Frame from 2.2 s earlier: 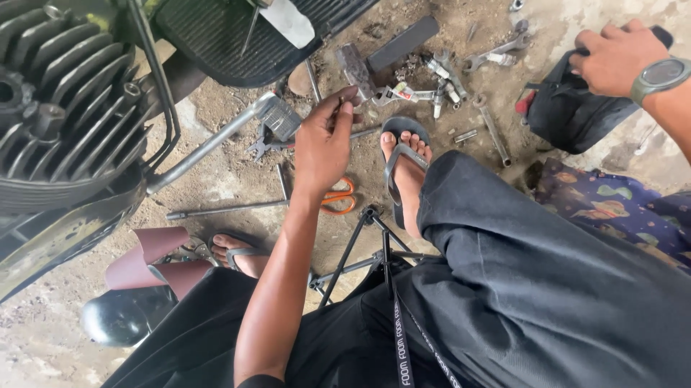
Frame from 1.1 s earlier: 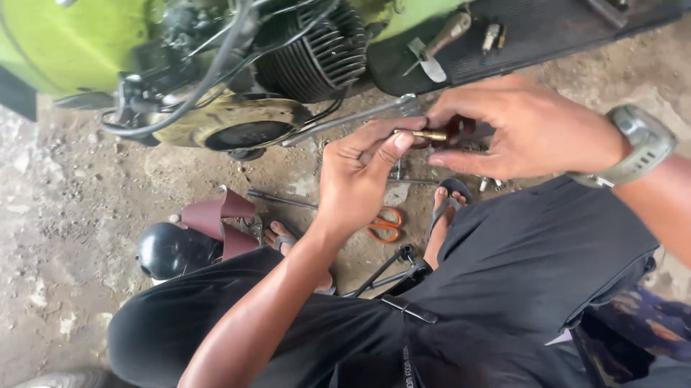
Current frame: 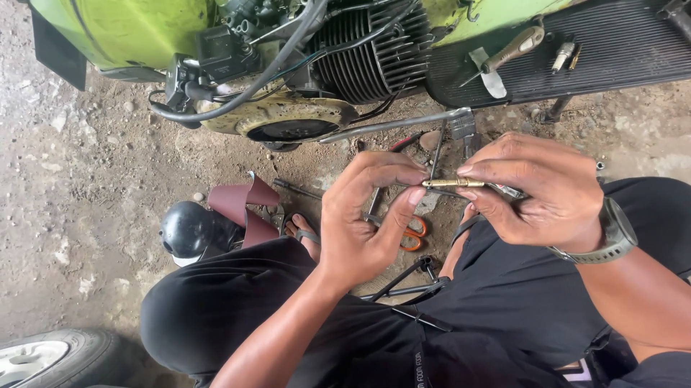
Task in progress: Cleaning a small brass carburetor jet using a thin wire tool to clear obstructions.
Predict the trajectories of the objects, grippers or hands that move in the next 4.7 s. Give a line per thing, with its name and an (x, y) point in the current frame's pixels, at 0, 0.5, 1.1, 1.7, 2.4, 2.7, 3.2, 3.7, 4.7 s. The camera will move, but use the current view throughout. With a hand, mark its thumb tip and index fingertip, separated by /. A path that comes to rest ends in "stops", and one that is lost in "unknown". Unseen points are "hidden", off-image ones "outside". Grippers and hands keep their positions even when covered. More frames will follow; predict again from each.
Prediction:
small brass carburetor jet tube: (453, 183) (456, 186) (456, 184) (451, 189) (418, 170) (421, 175) (424, 178) (427, 186) (431, 183)
left hand: (418, 188)/(421, 179) (425, 187)/(425, 177) (427, 177)/(426, 170) (439, 190)/(438, 182) (414, 180)/(418, 174) (416, 183)/(418, 178) (425, 188)/(424, 183) (421, 189)/(436, 197) (431, 195)/(431, 178)
right hand: (468, 193)/(466, 172) (473, 200)/(472, 178) (467, 201)/(472, 185) (448, 192)/(447, 192) (434, 190)/(443, 181) (435, 198)/(445, 184) (436, 199)/(447, 186) (435, 196)/(442, 185) (447, 185)/(454, 176)

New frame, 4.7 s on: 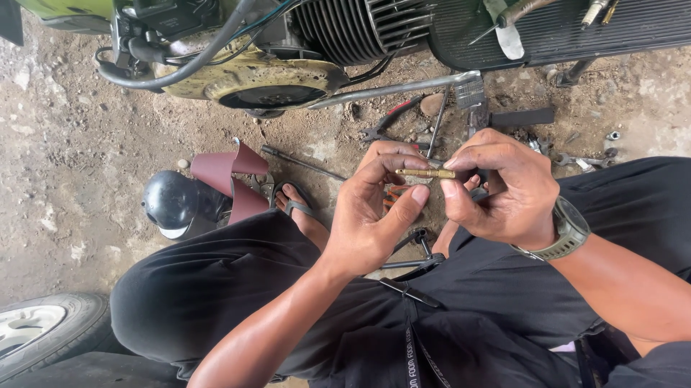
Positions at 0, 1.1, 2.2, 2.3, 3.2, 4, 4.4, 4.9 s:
small brass carburetor jet tube: (426, 174) (421, 174) (332, 145) (331, 145) (359, 167) (361, 169) (367, 181) (376, 197)
left hand: (426, 189)/(427, 168) (423, 185)/(420, 176) (328, 162)/(323, 158) (328, 162)/(322, 157) (349, 174)/(349, 163) (363, 174)/(351, 150) (386, 191)/(381, 187) (373, 192)/(371, 191)
right hand: (445, 176)/(454, 165) (432, 183)/(434, 173) (400, 259)/(403, 242) (402, 256)/(403, 239) (418, 267)/(419, 254) (424, 253)/(427, 242) (421, 240)/(423, 230) (418, 230)/(421, 220)

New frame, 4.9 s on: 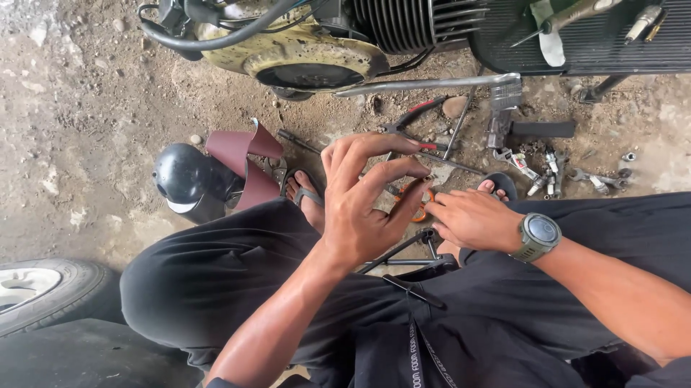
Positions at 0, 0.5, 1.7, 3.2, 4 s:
small brass carburetor jet tube: (429, 178) (416, 169) hidden hidden (361, 163)
left hand: (425, 173)/(425, 171) (418, 167)/(414, 161) (394, 183)/(390, 172) (399, 201)/(395, 189) (364, 172)/(359, 160)
right hand: (436, 226)/(439, 217) (433, 229)/(439, 220) (426, 214)/(423, 194) (429, 209)/(439, 197) (427, 202)/(426, 181)

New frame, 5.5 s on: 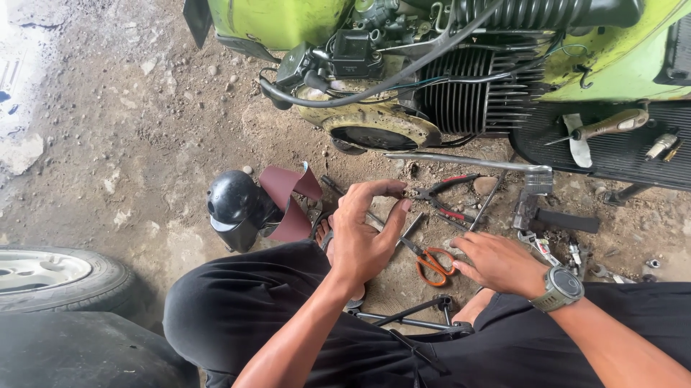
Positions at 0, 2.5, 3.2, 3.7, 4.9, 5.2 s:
small brass carburetor jet tube: (408, 194) outside stops
left hand: (408, 202)/(402, 189) (540, 178)/(551, 164) (552, 175)/(563, 163) (538, 172)/(541, 181) (537, 170)/(545, 169) (527, 165)/(546, 160)

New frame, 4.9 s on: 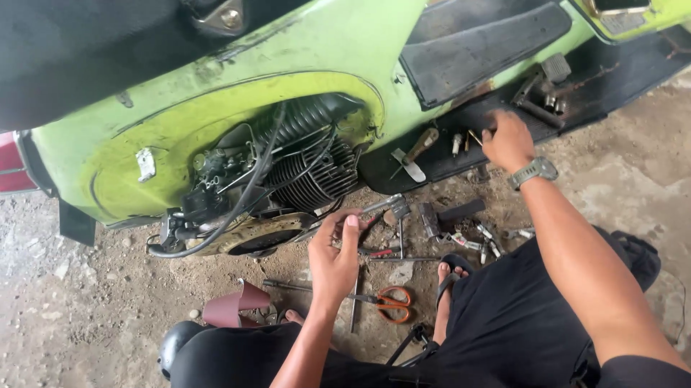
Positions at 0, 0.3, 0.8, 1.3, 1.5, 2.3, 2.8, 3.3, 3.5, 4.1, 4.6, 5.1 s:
small brass carburetor jet tube: (475, 138) (475, 138) (475, 138) (476, 139) (480, 136) (496, 115) (493, 117) (488, 118) (487, 125) (416, 221) (405, 223) (391, 221)
left hand: (351, 221)/(362, 214) (341, 222)/(352, 212) (345, 219)/(356, 209) (347, 219)/(356, 210) (348, 220)/(357, 210) (349, 219)/(357, 211) (349, 219)/(358, 211) (356, 219)/(363, 209) (362, 220)/(367, 210) (397, 225)/(394, 218) (399, 234)/(395, 226) (389, 232)/(387, 223)
right hand: (483, 134)/(487, 119) (495, 127)/(492, 120) (493, 137)/(485, 137) (479, 145)/(484, 145) (482, 142)/(490, 150) (502, 124)/(506, 120) (500, 123)/(505, 120) (498, 124)/(507, 113) (498, 128)/(509, 117) (425, 218)/(418, 212) (417, 223)/(414, 216) (409, 221)/(404, 221)

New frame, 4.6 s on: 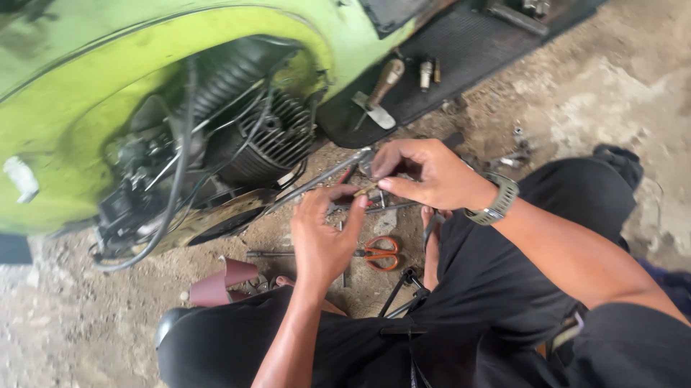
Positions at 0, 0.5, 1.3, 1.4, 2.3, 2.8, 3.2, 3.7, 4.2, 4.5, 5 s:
small brass carburetor jet tube: (367, 189) (359, 185) (369, 194) (368, 195) (367, 195) (369, 201) (370, 206) (370, 213) (360, 219) (371, 211) (368, 215)
left hand: (365, 199)/(360, 190) (354, 198)/(351, 187) (354, 207)/(354, 197) (354, 206)/(353, 198) (355, 204)/(354, 197) (363, 208)/(360, 201) (366, 214)/(361, 204) (355, 214)/(368, 223) (324, 197)/(347, 187) (373, 211)/(366, 209) (368, 216)/(367, 217)
right hand: (384, 183)/(380, 175) (376, 181)/(371, 180) (390, 188)/(388, 181) (391, 188)/(387, 181) (383, 189)/(384, 187) (390, 179)/(396, 203) (389, 185)/(401, 218) (384, 197)/(396, 223) (380, 208)/(382, 224) (384, 193)/(387, 215) (378, 210)/(384, 220)

